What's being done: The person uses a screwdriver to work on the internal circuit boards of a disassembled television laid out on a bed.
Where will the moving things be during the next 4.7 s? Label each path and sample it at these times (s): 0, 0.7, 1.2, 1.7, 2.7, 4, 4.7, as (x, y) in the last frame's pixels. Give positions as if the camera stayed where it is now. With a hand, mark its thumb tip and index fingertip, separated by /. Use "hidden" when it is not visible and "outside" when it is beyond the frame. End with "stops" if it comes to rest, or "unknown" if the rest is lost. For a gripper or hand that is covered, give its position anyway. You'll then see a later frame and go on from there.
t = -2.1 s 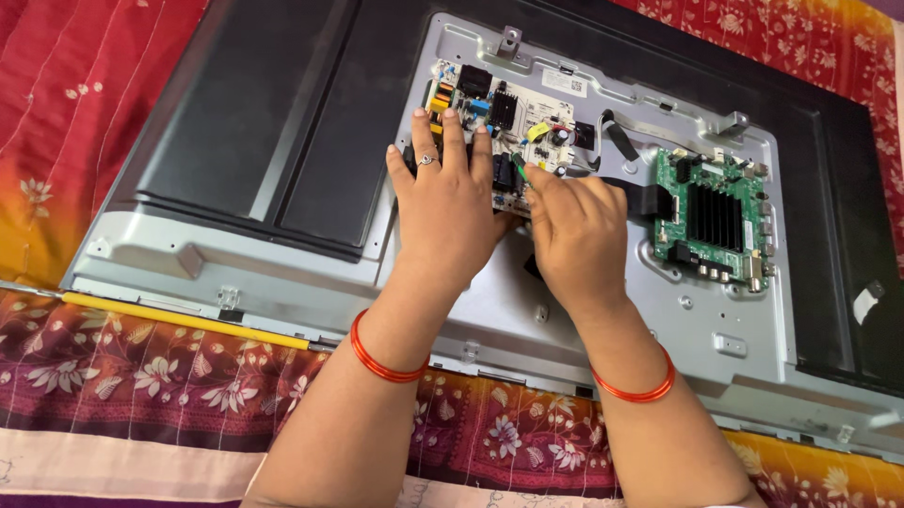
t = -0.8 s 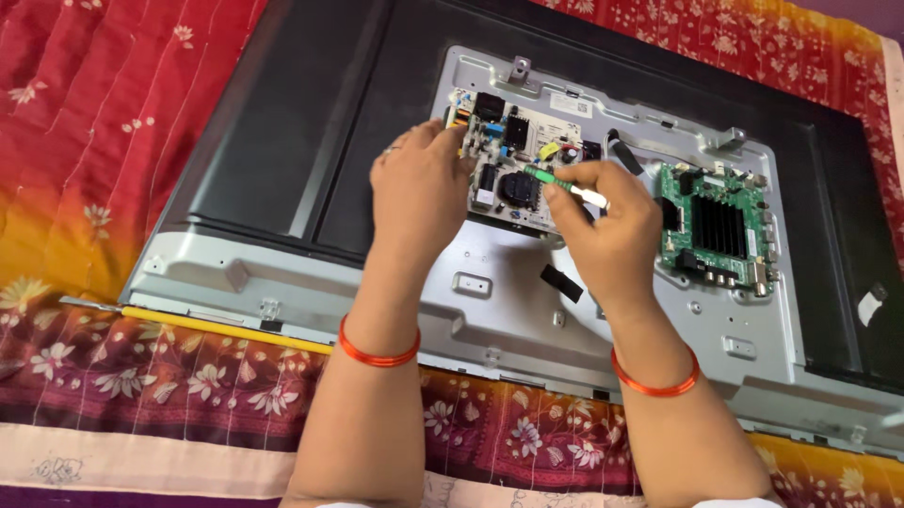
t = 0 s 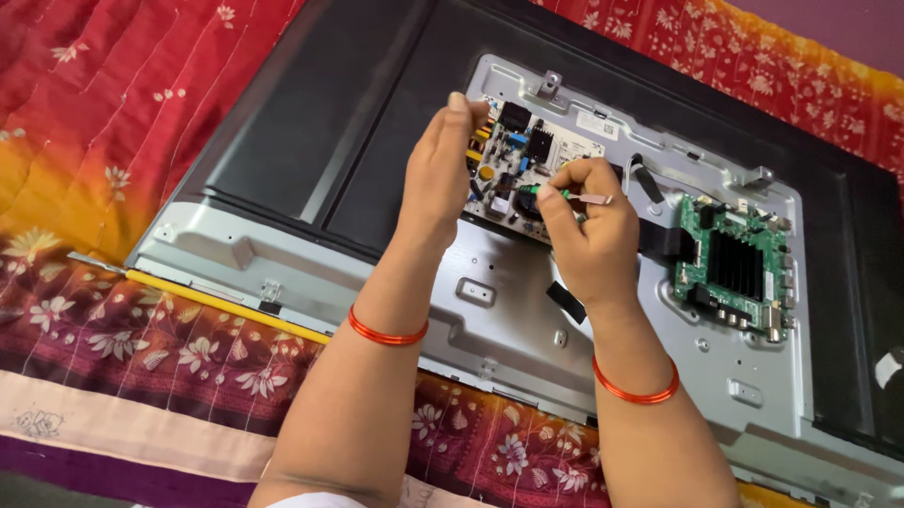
small green-handled screwdriver: (562, 195) (547, 205) (532, 221) (531, 224) (536, 223) (522, 209) (525, 210)
left hand: (453, 98)/(488, 108) (425, 93)/(474, 99) stops
right hand: (548, 188)/(553, 187) (518, 201)/(524, 197) (504, 214)/(514, 211) (502, 218)/(511, 211) (517, 217)/(519, 208) (501, 209)/(503, 193) (507, 204)/(510, 195)

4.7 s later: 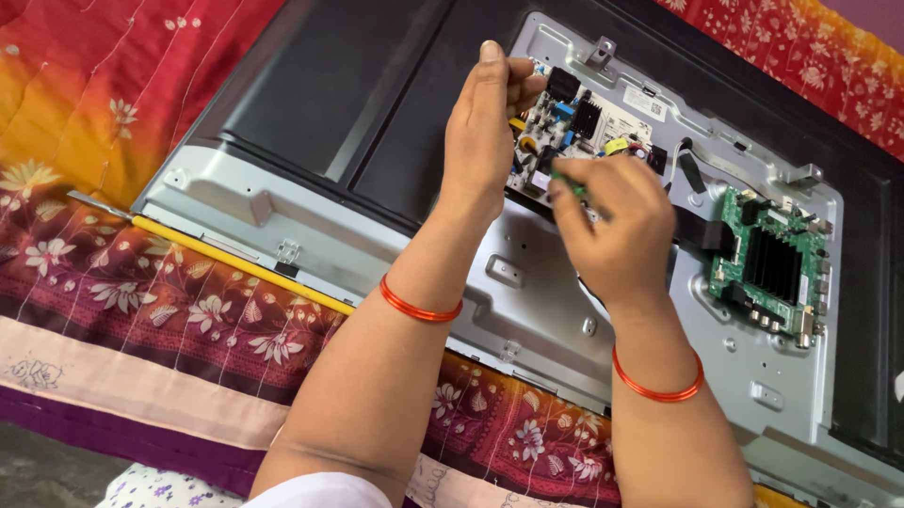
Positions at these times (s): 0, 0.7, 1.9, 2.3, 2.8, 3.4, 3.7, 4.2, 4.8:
small green-handled screwdriver: (579, 190) (591, 165) (575, 169) (589, 158) (588, 155) (587, 157) (584, 155) (588, 159) (596, 169)
left hand: (484, 52)/(531, 66) (486, 53)/(532, 69) (492, 56)/(534, 68) (495, 57)/(536, 69) (499, 58)/(539, 72) (500, 56)/(540, 71) (500, 57)/(541, 70) (536, 71)/(547, 88) (553, 87)/(553, 91)
right hand: (559, 182)/(565, 172) (585, 166)/(587, 143) (564, 179)/(570, 151) (579, 168)/(584, 140) (581, 168)/(583, 139) (581, 167)/(580, 143) (579, 164)/(578, 139) (587, 172)/(587, 149) (587, 175)/(588, 150)

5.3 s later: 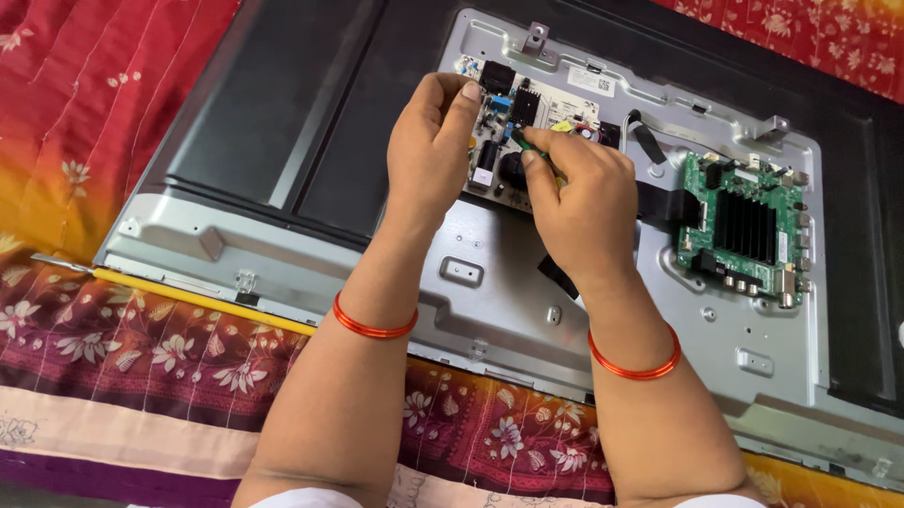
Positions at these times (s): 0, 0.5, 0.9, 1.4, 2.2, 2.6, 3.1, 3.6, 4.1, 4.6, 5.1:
small green-handled screwdriver: (538, 154) (531, 158) (529, 157) (538, 160) (543, 164) (543, 167) (548, 164) (597, 138) (598, 136) (616, 136) (608, 145)
left hand: (472, 86)/(476, 90) (471, 88)/(475, 92) (476, 85)/(479, 90) (474, 88)/(476, 91) (477, 86)/(479, 92) (479, 86)/(479, 93) (452, 78)/(463, 86) (468, 87)/(463, 90) (516, 158)/(496, 124) (535, 169)/(517, 127) (540, 191)/(524, 137)
right hand: (528, 155)/(526, 139) (522, 157)/(521, 144) (521, 159)/(521, 147) (529, 157)/(527, 146) (534, 163)/(533, 158) (533, 164)/(529, 159) (538, 157)/(536, 143) (596, 140)/(589, 116) (591, 141)/(593, 114) (592, 134)/(599, 137) (578, 138)/(587, 141)

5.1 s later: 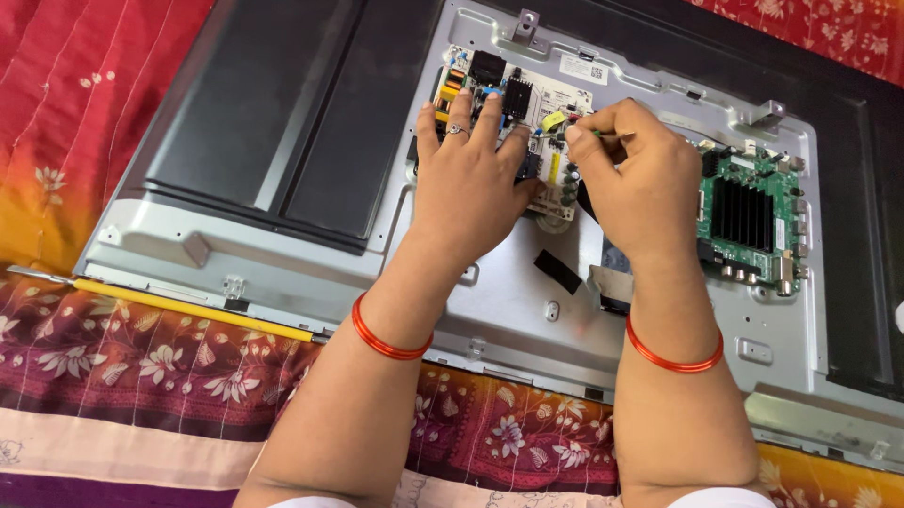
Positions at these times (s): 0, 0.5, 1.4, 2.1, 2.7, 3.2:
small green-handled screwdriver: (605, 135) (597, 146) (581, 143) (576, 146) (563, 156) (555, 155)
left hand: (535, 184)/(518, 128) (536, 185)/(517, 129) (534, 186)/(511, 121) (529, 190)/(513, 88) (525, 195)/(506, 88) (533, 187)/(513, 96)
right hand: (574, 129)/(583, 132) (565, 142)/(580, 138) (563, 142)/(571, 136) (560, 145)/(566, 133) (544, 154)/(548, 145) (539, 160)/(548, 146)

